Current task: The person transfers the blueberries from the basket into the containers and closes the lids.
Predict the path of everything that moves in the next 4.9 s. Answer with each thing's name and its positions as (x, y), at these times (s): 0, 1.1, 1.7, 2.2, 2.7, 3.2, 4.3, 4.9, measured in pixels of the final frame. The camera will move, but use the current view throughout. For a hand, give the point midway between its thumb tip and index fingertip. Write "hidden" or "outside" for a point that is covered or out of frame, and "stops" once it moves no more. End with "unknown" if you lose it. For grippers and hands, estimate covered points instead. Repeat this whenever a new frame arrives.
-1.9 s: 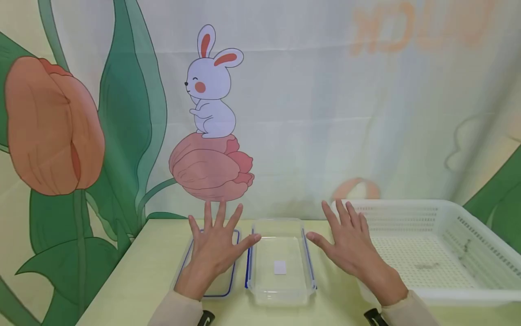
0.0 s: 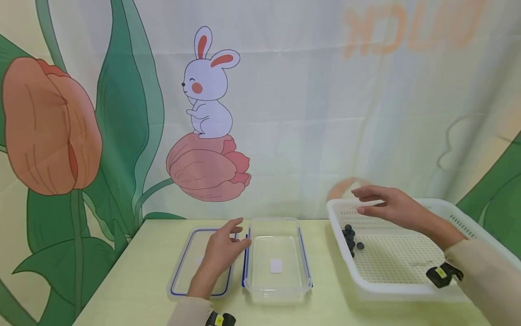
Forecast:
blueberry: (361, 245) (361, 245) (361, 245) (360, 245) (359, 232) (358, 207) (299, 230) (276, 251)
right hand: (348, 199) (354, 223) (353, 234) (352, 239) (351, 227) (351, 204) (298, 226) (276, 245)

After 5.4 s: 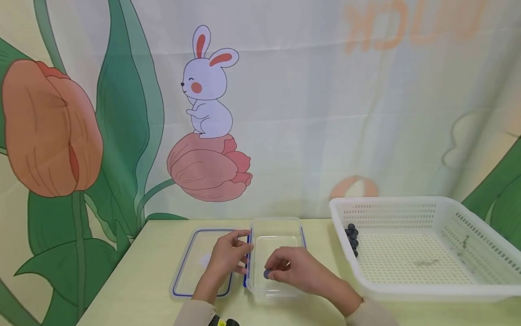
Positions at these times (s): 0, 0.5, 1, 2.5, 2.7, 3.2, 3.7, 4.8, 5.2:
blueberry: (267, 273) (263, 290) stops
blueberry: hidden hidden hidden hidden hidden hidden hidden (355, 241) (352, 223)
right hand: (267, 264) (265, 269) (271, 255) (336, 203) (342, 204) (348, 213) (347, 224) (349, 235) (344, 217)

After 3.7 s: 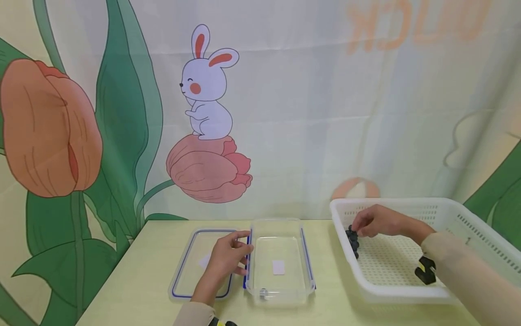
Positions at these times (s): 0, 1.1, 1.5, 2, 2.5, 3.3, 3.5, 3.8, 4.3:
blueberry: hidden (356, 246) (353, 228) (345, 210) (327, 218) (285, 256) (278, 269) (275, 281) (270, 290)
right hand: (348, 227) (350, 239) (346, 221) (338, 206) (323, 213) (282, 249) (276, 260) (274, 271) (273, 277)

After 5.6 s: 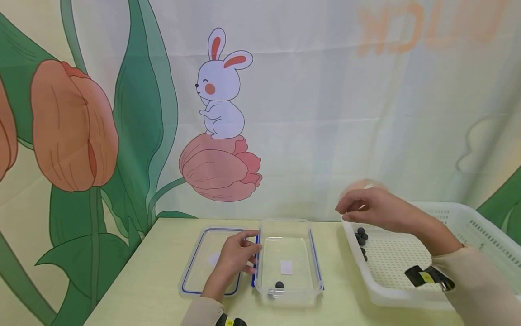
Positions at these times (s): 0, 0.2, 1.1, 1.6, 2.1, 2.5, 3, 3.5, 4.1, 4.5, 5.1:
blueberry: hidden hidden hidden hidden (373, 256) (377, 256) (375, 245) (368, 220) (352, 222) (330, 233) (297, 266)
right hand: (335, 213) (339, 211) (354, 224) (356, 240) (358, 246) (362, 247) (361, 237) (358, 214) (344, 216) (324, 228) (294, 257)

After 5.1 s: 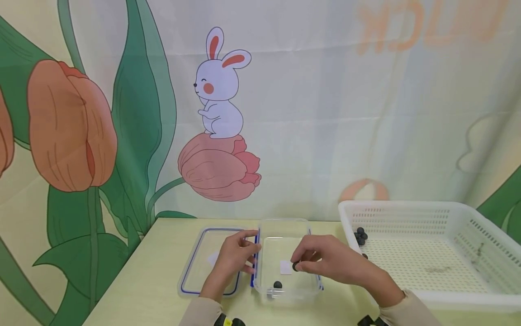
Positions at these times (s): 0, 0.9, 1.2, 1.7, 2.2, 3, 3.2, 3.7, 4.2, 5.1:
blueberry: (296, 266) (280, 291) stops
blueberry: hidden hidden hidden hidden hidden hidden hidden (365, 239) (367, 243) (354, 207)
right hand: (292, 257) (283, 273) (290, 262) (317, 235) (346, 211) (357, 223) (356, 225) (358, 235) (358, 238) (346, 206)

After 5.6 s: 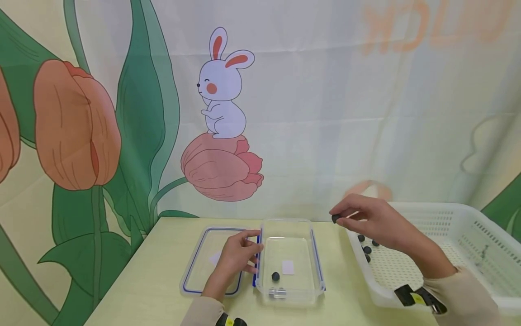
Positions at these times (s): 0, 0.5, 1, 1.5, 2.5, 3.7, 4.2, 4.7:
blueberry: (335, 218) (306, 245) (292, 273) (290, 283) (312, 297) stops
right hand: (330, 215) (302, 240) (289, 266) (287, 274) (320, 236) (359, 221) (366, 230) (366, 236)

